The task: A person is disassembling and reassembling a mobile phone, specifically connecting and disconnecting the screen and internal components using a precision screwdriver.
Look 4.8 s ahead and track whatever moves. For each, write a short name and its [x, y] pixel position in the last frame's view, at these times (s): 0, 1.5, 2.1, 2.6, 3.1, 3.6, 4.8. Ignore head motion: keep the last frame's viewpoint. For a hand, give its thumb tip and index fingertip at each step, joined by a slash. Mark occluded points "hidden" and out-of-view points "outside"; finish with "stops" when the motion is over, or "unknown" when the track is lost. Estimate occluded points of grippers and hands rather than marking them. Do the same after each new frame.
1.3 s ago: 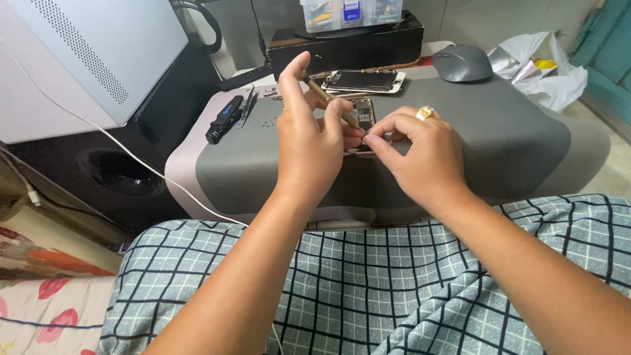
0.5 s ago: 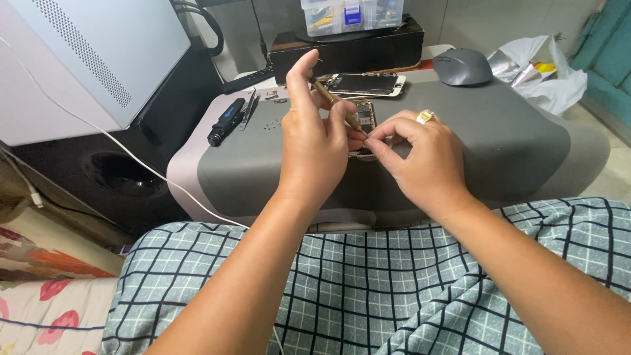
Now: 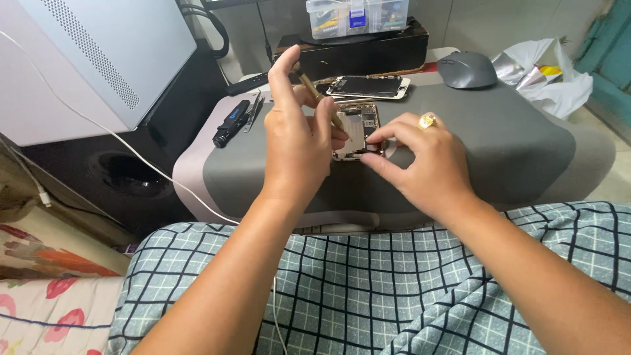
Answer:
gold precision screwdriver: [321, 102] [351, 111] [357, 101] [352, 99] [354, 103] [329, 90] hidden
left hand: [328, 104]/[292, 49] [346, 113]/[344, 53] [364, 107]/[363, 57] [359, 107]/[356, 54] [361, 113]/[360, 55] [333, 99]/[326, 46] [355, 135]/[369, 142]

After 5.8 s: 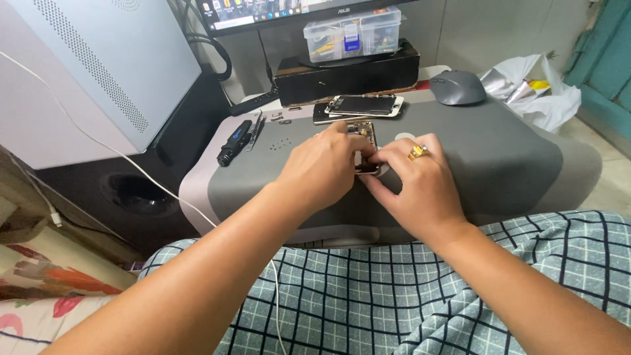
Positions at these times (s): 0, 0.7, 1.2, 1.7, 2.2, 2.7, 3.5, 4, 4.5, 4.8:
gold precision screwdriver: hidden hidden [260, 109] [281, 94] [287, 80] [279, 114] [264, 180] [267, 186] stops
small metal bracket: [294, 108] [294, 108] [294, 108] [295, 109] [313, 104] [340, 167] hidden hidden hidden hidden
left hand: [349, 152]/[366, 159] [345, 164]/[364, 165] [266, 127]/[276, 123] [284, 113]/[286, 112] [301, 108]/[301, 103] [331, 168]/[331, 162] [264, 128]/[280, 118] [267, 133]/[282, 123] stops
right hand: [363, 177]/[373, 163] [360, 180]/[374, 164] [354, 178]/[369, 161] [357, 175]/[369, 159] [358, 175]/[368, 158] [361, 178]/[366, 161] [343, 166]/[351, 168] [348, 167]/[348, 164] [344, 169]/[347, 165] [343, 168]/[345, 169]

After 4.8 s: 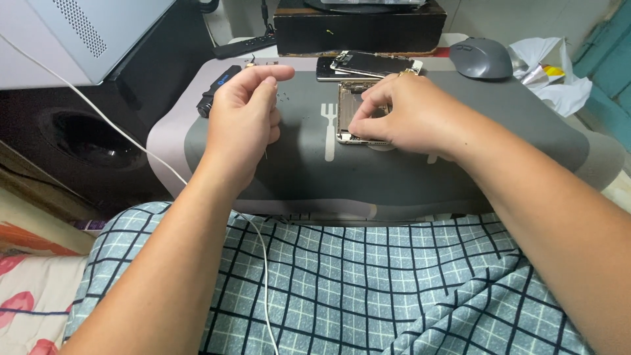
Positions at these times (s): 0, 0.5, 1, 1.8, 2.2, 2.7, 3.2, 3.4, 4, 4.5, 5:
gold precision screwdriver: [265, 150] [266, 152] [268, 147] [254, 84] [254, 89] [257, 91] [259, 92] [259, 92] [259, 93] [260, 93] [293, 74]
left hand: [273, 83]/[293, 73] [274, 85]/[293, 75] [261, 94]/[283, 65] [259, 79]/[223, 38] [261, 82]/[232, 53] [262, 77]/[227, 55] [265, 80]/[230, 57] [266, 79]/[231, 58] [266, 78]/[235, 61] [269, 79]/[237, 60] [311, 66]/[270, 15]

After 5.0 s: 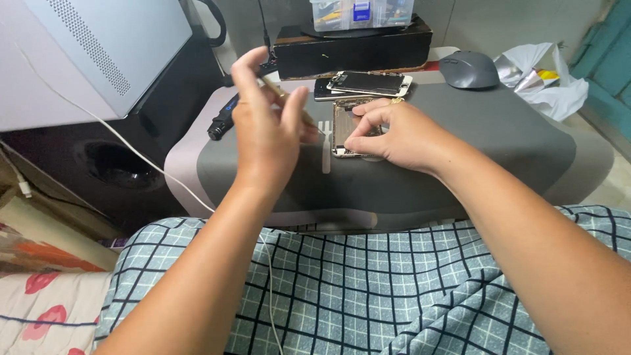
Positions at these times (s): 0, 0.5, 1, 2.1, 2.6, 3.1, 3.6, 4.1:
gold precision screwdriver: [286, 101] [306, 102] [308, 104] [329, 108] [329, 107] [330, 106] [267, 102] [276, 106]
left hand: [301, 92]/[262, 52] [327, 101]/[296, 48] [327, 105]/[303, 52] [331, 95]/[341, 53] [336, 99]/[339, 52] [336, 100]/[341, 49] [273, 102]/[244, 61] [268, 97]/[241, 66]
right hand: [349, 150]/[356, 148] [349, 150]/[355, 150] [350, 150]/[353, 149] [348, 149]/[358, 149] [350, 150]/[359, 149] [349, 150]/[358, 148] [348, 148]/[357, 149] [352, 134]/[347, 126]

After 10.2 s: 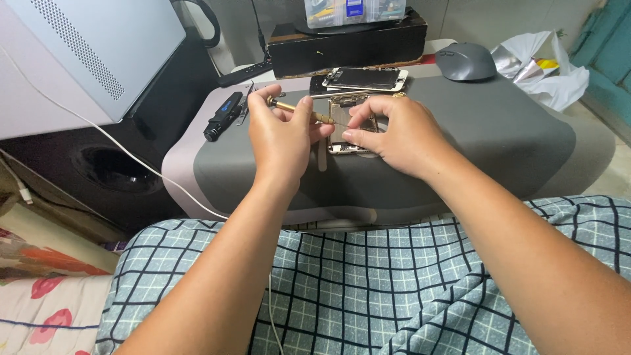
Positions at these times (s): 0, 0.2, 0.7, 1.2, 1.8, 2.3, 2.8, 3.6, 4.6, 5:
gold precision screwdriver: [308, 113] [308, 114] [309, 114] [309, 113] [309, 114] [308, 114] [308, 114] [307, 112] [333, 102] [341, 99]
left hand: [300, 100]/[273, 89] [301, 100]/[274, 89] [301, 100]/[274, 90] [303, 100]/[276, 86] [301, 100]/[274, 86] [301, 99]/[275, 86] [301, 96]/[273, 89] [297, 95]/[271, 82] [340, 99]/[330, 50] [347, 101]/[350, 47]
right hand: [352, 140]/[352, 131] [353, 140]/[351, 132] [352, 140]/[352, 134] [352, 141]/[353, 134] [352, 140]/[353, 133] [351, 139]/[352, 134] [351, 139]/[352, 132] [351, 152]/[353, 131] [351, 161]/[358, 148] [351, 159]/[358, 145]

